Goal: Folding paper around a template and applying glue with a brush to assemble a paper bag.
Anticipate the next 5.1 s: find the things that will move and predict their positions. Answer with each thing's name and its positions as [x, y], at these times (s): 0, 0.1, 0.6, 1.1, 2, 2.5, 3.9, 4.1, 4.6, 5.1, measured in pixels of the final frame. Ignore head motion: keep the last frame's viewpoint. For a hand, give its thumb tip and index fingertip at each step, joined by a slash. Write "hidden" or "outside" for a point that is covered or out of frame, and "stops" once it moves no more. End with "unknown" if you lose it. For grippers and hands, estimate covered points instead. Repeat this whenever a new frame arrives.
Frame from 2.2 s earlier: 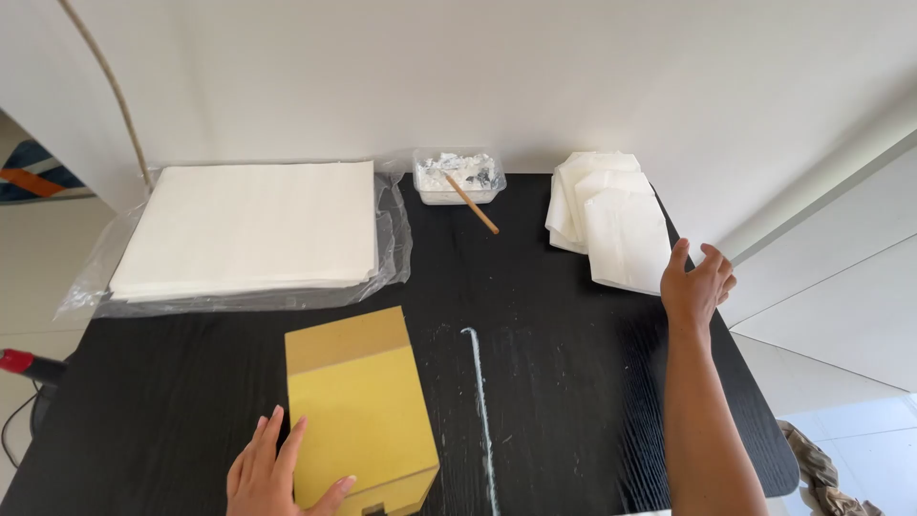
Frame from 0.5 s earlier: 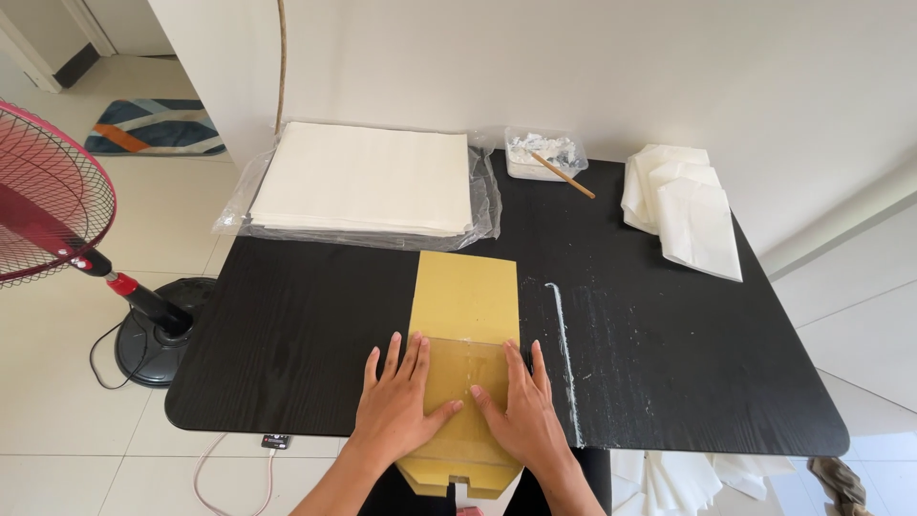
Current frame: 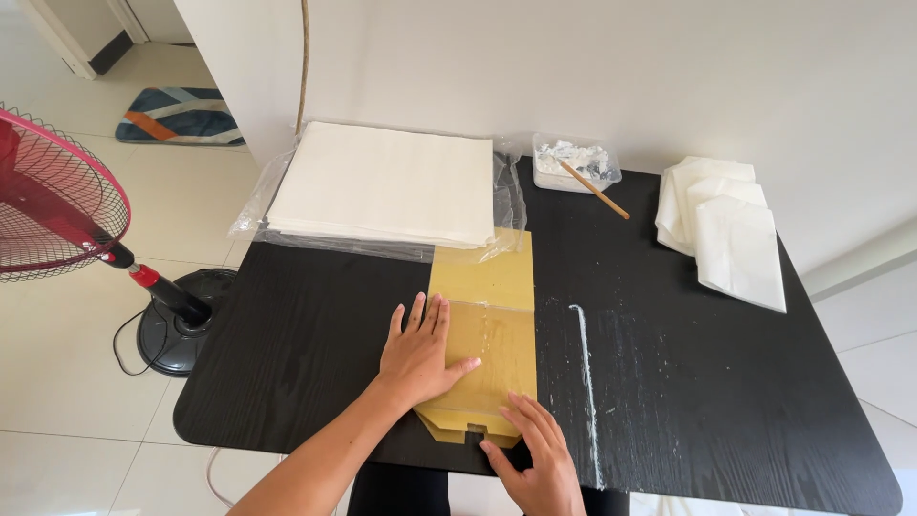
yellow cardboard template: [481, 337] [482, 336] [482, 333] [484, 335] [504, 335] [509, 324] [480, 346] stops
white paper sheet: [387, 183] [387, 183] [387, 183] [392, 181] [300, 345] [351, 394] [413, 379] stops
left hand: [478, 359]/[445, 300] [472, 335]/[442, 286] [395, 235]/[413, 199] [378, 232]/[387, 247] [285, 416]/[288, 415] [346, 436]/[337, 399] [417, 419]/[409, 368] [405, 415]/[408, 368] stops
right hand: [485, 446]/[500, 408] [497, 435]/[503, 415] [506, 423]/[516, 409] [505, 426]/[518, 408] [549, 401]/[551, 392] [565, 372]/[566, 359] [505, 425]/[513, 421] [501, 427]/[509, 418] stops

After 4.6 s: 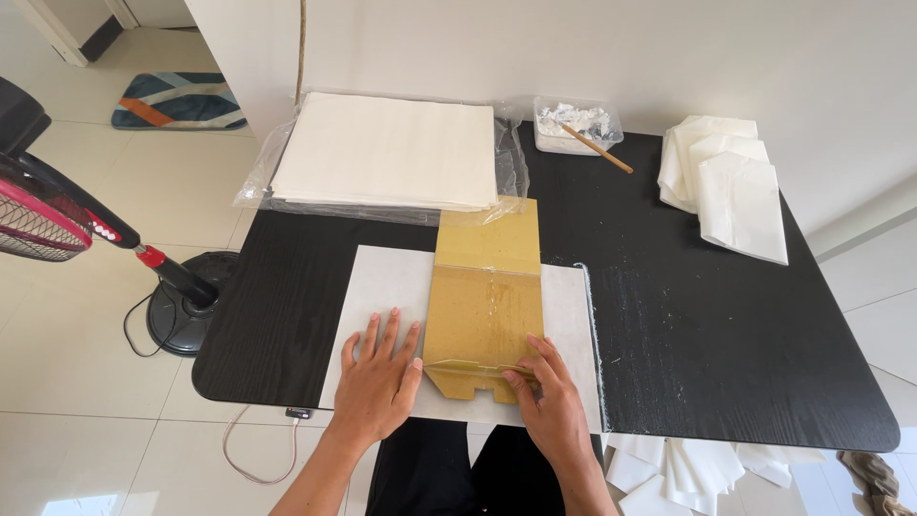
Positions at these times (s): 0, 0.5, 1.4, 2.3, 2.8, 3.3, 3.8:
left hand: [416, 361]/[417, 326] [423, 362]/[418, 325] [427, 361]/[417, 325] [434, 365]/[408, 321] [433, 365]/[408, 322] [414, 392]/[355, 332] [356, 405]/[352, 327]
right hand: [510, 375]/[514, 371] [513, 374]/[516, 372] [510, 372]/[514, 369] [505, 354]/[509, 352] [507, 367]/[504, 364] [488, 390]/[502, 368] [497, 381]/[506, 363]

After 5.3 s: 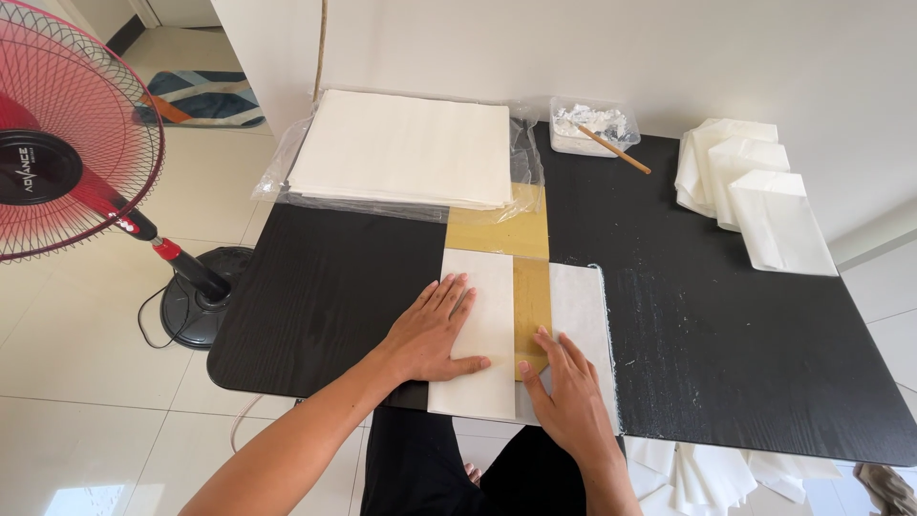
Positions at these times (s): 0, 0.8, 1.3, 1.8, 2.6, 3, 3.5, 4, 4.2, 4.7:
left hand: [490, 361]/[474, 289] [458, 422]/[460, 357] [421, 450]/[435, 403] [501, 319]/[483, 277] [523, 363]/[505, 278] [516, 365]/[502, 280] [516, 365]/[501, 282] [521, 337]/[500, 284] [529, 311]/[502, 279] [517, 322]/[511, 282]
right hand: [524, 364]/[536, 336] [501, 324]/[525, 302] [500, 326]/[523, 303] [501, 326]/[549, 291] [526, 301]/[559, 258] [570, 299]/[601, 299] [541, 298]/[538, 316] [515, 297]/[517, 324] [519, 283]/[512, 311] [535, 333]/[533, 325]

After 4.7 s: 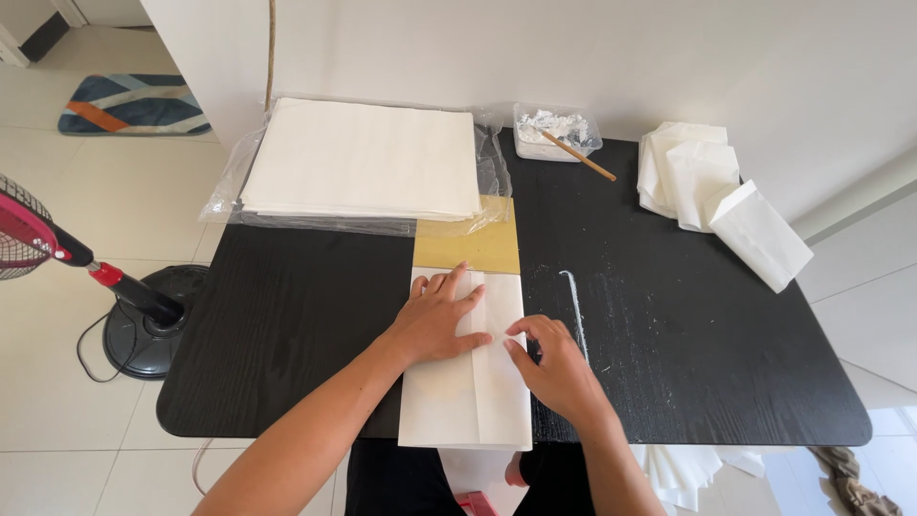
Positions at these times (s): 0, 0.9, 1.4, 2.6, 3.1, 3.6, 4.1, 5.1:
left hand: [493, 336]/[484, 294] [490, 324]/[472, 279] [481, 322]/[470, 283] [485, 344]/[479, 286] [484, 354]/[481, 290] [483, 355]/[483, 290] [502, 351]/[485, 291] [492, 355]/[489, 293]
right hand: [512, 347]/[509, 338] [509, 350]/[512, 309] [480, 323]/[503, 283] [494, 306]/[500, 280] [489, 323]/[496, 280] [485, 309]/[496, 277] [489, 299]/[499, 275] [537, 444]/[532, 377]

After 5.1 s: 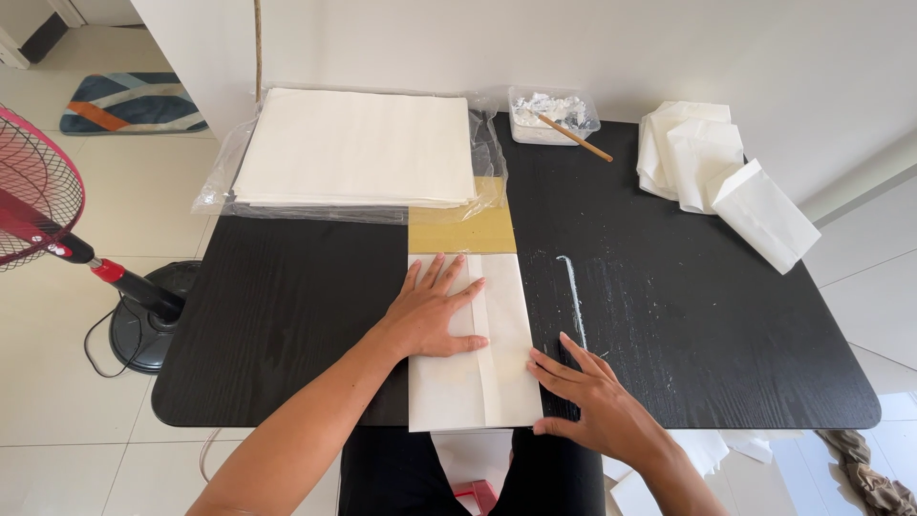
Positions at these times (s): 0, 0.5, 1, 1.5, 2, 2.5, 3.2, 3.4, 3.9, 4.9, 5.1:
left hand: [487, 342]/[484, 280] [488, 347]/[477, 273] [490, 342]/[480, 282] [483, 339]/[483, 277] [479, 342]/[479, 279] [479, 343]/[479, 279] [471, 344]/[461, 266] [473, 325]/[458, 265] [484, 345]/[470, 271] [485, 348]/[480, 263] [485, 349]/[481, 261]
right hand: [534, 430]/[529, 363] [527, 336]/[518, 303] [516, 309]/[510, 276] [520, 449]/[527, 361] [417, 454]/[409, 388] [405, 498]/[393, 394] [483, 426]/[480, 396] [532, 419]/[539, 391] [582, 403]/[590, 389] [586, 181]/[603, 141] [591, 155]/[590, 136]

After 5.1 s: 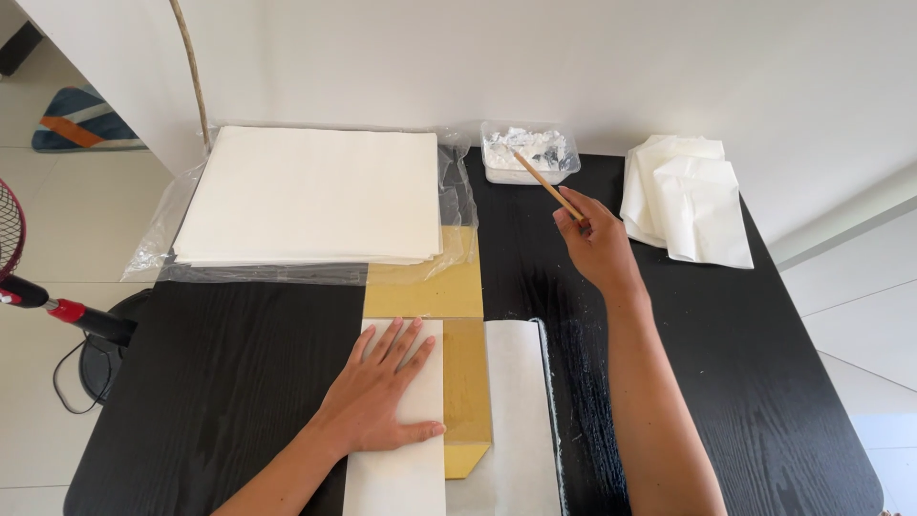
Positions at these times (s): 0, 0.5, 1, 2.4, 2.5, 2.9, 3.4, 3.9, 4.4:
wooden glue brush: [549, 186] [559, 162] [567, 149] [756, 369] [752, 372] [705, 376] [685, 289] [634, 253] [625, 256]
left hand: [444, 427]/[434, 338] [447, 426]/[436, 335] [445, 428]/[432, 335] [518, 379]/[514, 333] [520, 379]/[521, 339] [520, 400]/[521, 356] [521, 403]/[522, 356] [521, 397]/[522, 343] [521, 397]/[523, 343]
right hand: [559, 214]/[560, 190] [570, 164]/[561, 160] [585, 148]/[576, 147] [761, 370]/[772, 353] [759, 374]/[741, 358] [725, 384]/[687, 357] [670, 286]/[658, 283] [624, 252]/[612, 256] [610, 259]/[600, 260]

